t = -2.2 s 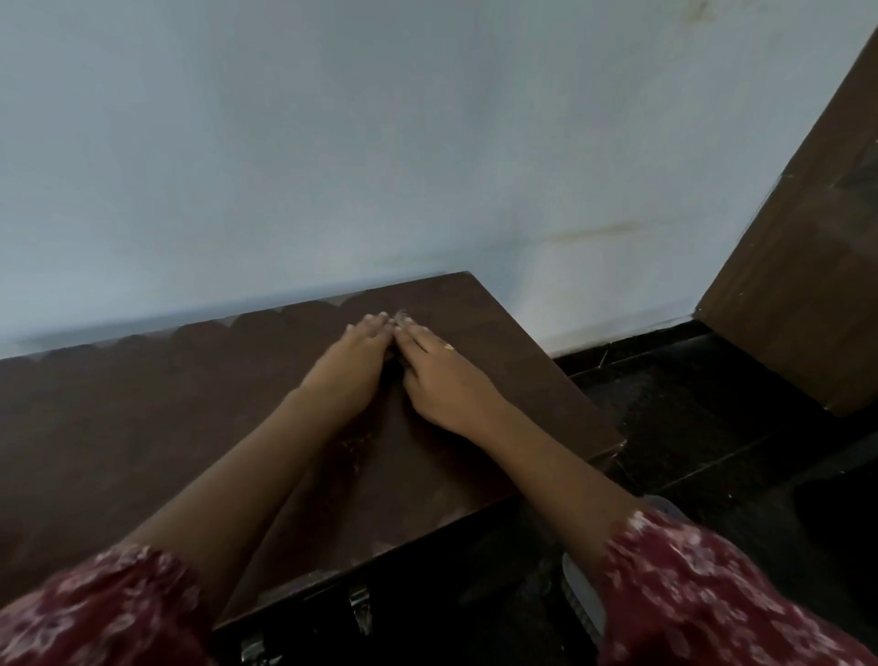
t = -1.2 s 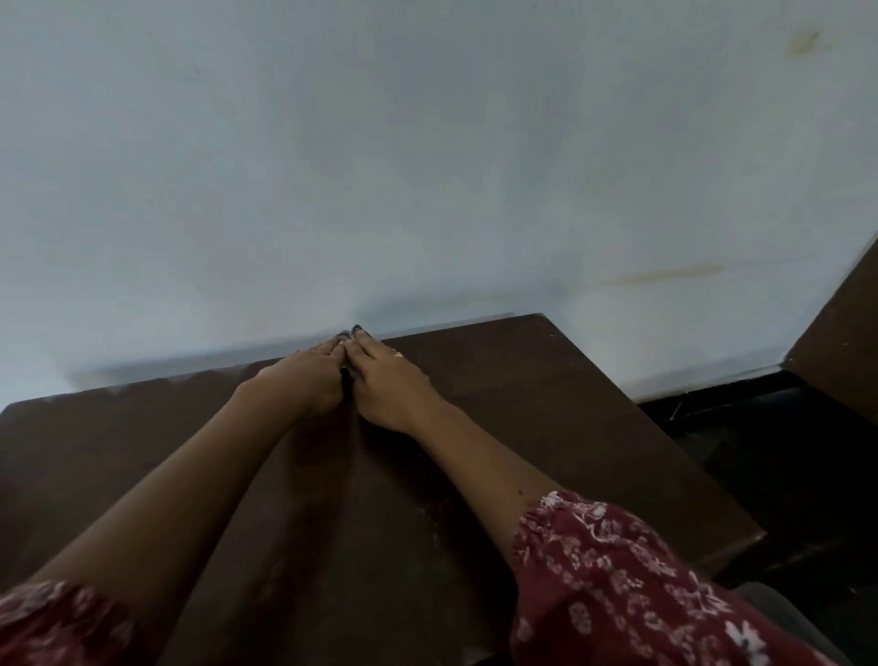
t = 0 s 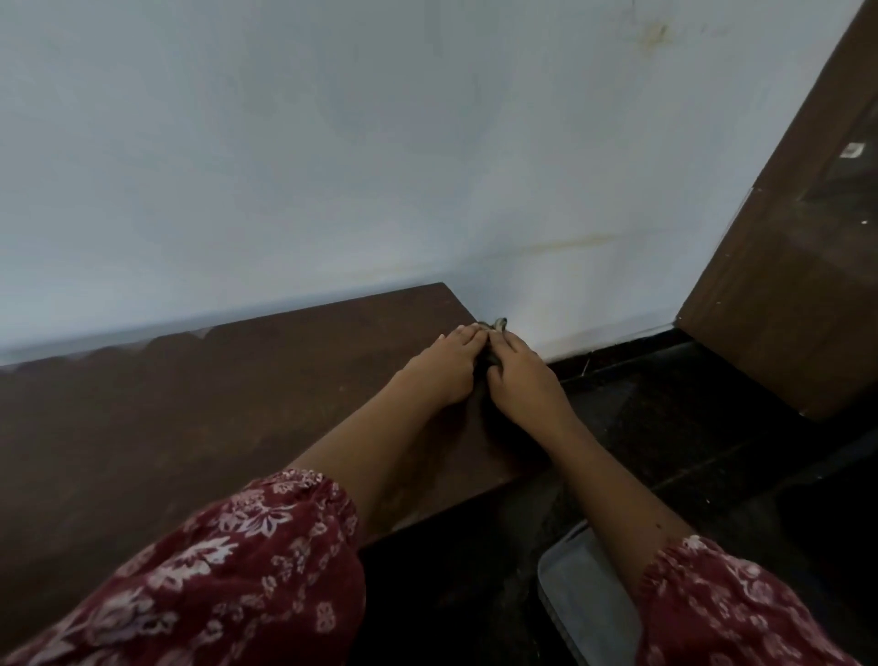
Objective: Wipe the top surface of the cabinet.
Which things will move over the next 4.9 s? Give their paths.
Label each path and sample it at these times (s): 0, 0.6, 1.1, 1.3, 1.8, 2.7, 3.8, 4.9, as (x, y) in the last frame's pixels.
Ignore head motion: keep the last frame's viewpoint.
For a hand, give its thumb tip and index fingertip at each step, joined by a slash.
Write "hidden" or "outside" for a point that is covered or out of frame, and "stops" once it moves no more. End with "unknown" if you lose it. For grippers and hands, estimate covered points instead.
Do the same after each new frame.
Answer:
green striped cloth: (487, 346) (430, 413) (338, 477) (324, 477) outside outside outside (219, 345)
left hand: (464, 362)/(483, 322) (408, 455)/(424, 396) (326, 512)/(326, 443) (299, 521)/(305, 443) outside outside outside (198, 373)/(205, 329)
right hand: (490, 358)/(484, 323) (424, 467)/(433, 405) (354, 517)/(337, 442) (323, 524)/(320, 446) outside outside outside (215, 367)/(216, 330)

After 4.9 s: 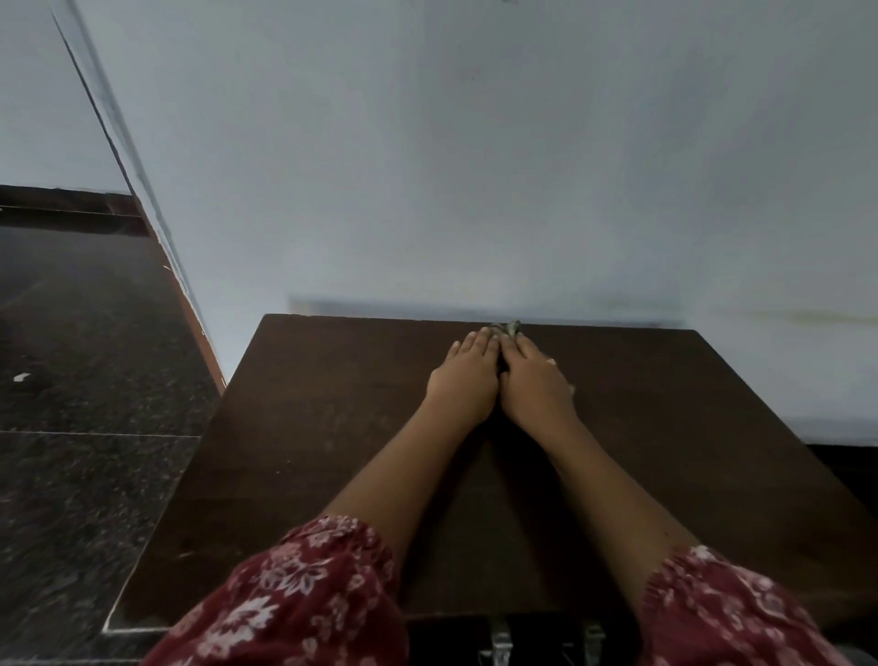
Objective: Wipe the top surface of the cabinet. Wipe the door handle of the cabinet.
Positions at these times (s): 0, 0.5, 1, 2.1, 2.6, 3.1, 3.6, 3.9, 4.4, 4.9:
green striped cloth: (503, 346) (327, 431) (493, 508) (165, 594) (212, 632) outside outside outside outside outside
left hand: (487, 367)/(490, 328) (306, 469)/(304, 407) (495, 526)/(484, 467) outside/(119, 578) outside/(190, 633) outside/(477, 616) outside outside outside (581, 652)/(576, 655)
right hand: (499, 365)/(498, 330) (340, 462)/(322, 415) (543, 541)/(492, 473) (204, 612)/(135, 582) (282, 653)/(198, 619) outside/(518, 626) outside outside outside (595, 643)/(607, 654)

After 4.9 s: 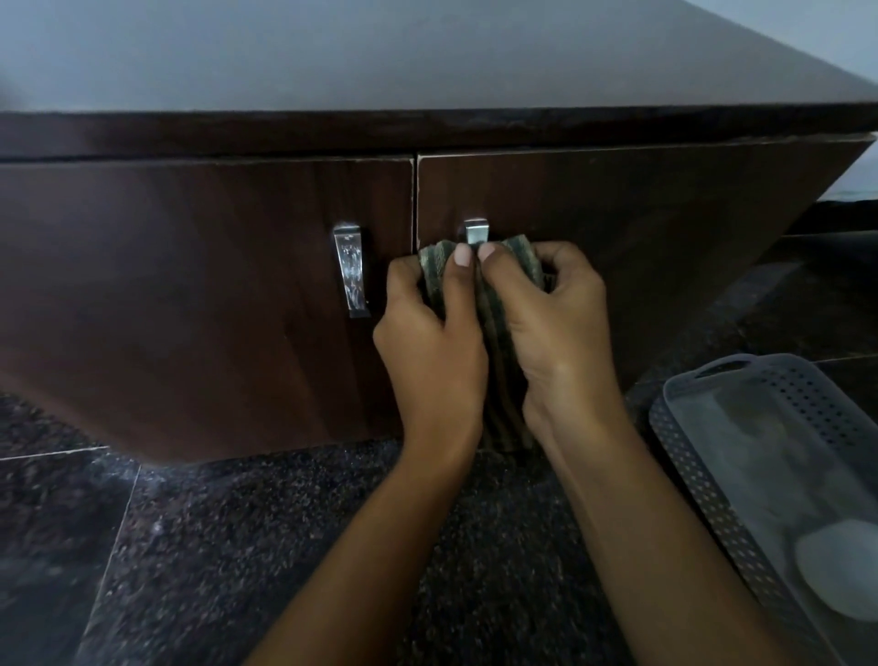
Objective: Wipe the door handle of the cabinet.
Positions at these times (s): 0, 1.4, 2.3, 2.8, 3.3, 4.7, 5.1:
green striped cloth: (494, 330) (476, 329) (477, 313) (468, 333) (503, 314) (365, 301) (364, 322)
left hand: (460, 243)/(460, 265) (454, 290)/(457, 294) (460, 280)/(472, 295) (455, 305)/(457, 319) (469, 239)/(471, 267) (322, 225)/(323, 251) (320, 239)/(329, 264)
right hand: (480, 241)/(497, 251) (485, 292)/(501, 295) (485, 280)/(502, 283) (473, 303)/(484, 306) (490, 224)/(511, 238) (345, 225)/(363, 242) (344, 236)/(361, 252)

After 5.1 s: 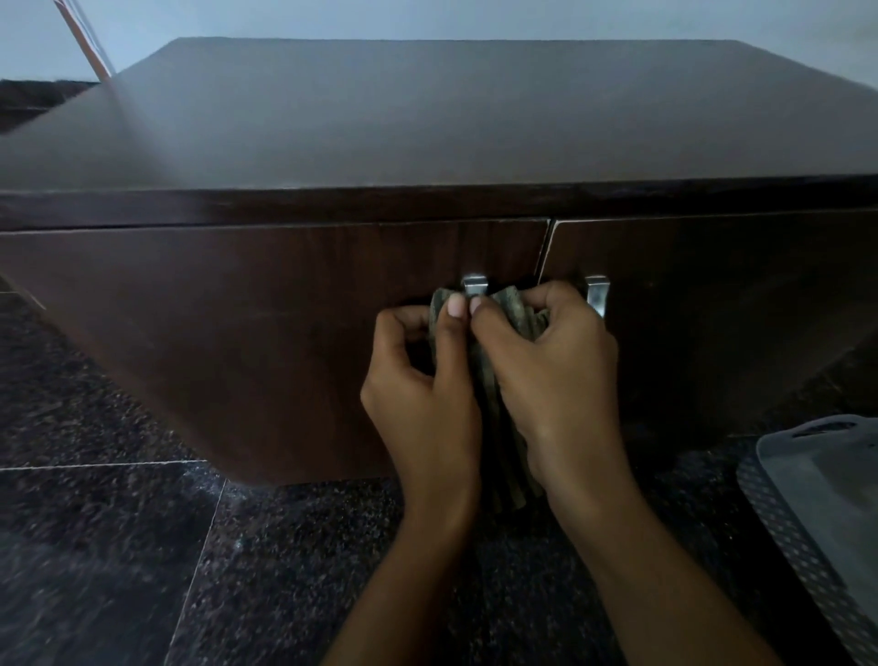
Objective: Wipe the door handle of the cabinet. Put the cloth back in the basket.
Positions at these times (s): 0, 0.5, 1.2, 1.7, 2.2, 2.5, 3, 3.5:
green striped cloth: (487, 371) (477, 367) (471, 384) (471, 389) (522, 487) (657, 519) outside outside
left hand: (452, 291)/(458, 315) (451, 332)/(452, 345) (449, 354)/(444, 366) (451, 360)/(450, 371) (504, 423)/(519, 405) (617, 449)/(649, 437) outside outside
right hand: (471, 289)/(487, 303) (477, 337)/(497, 342) (468, 354)/(486, 360) (471, 362)/(488, 366) (556, 401)/(528, 402) (673, 470)/(683, 433) outside outside

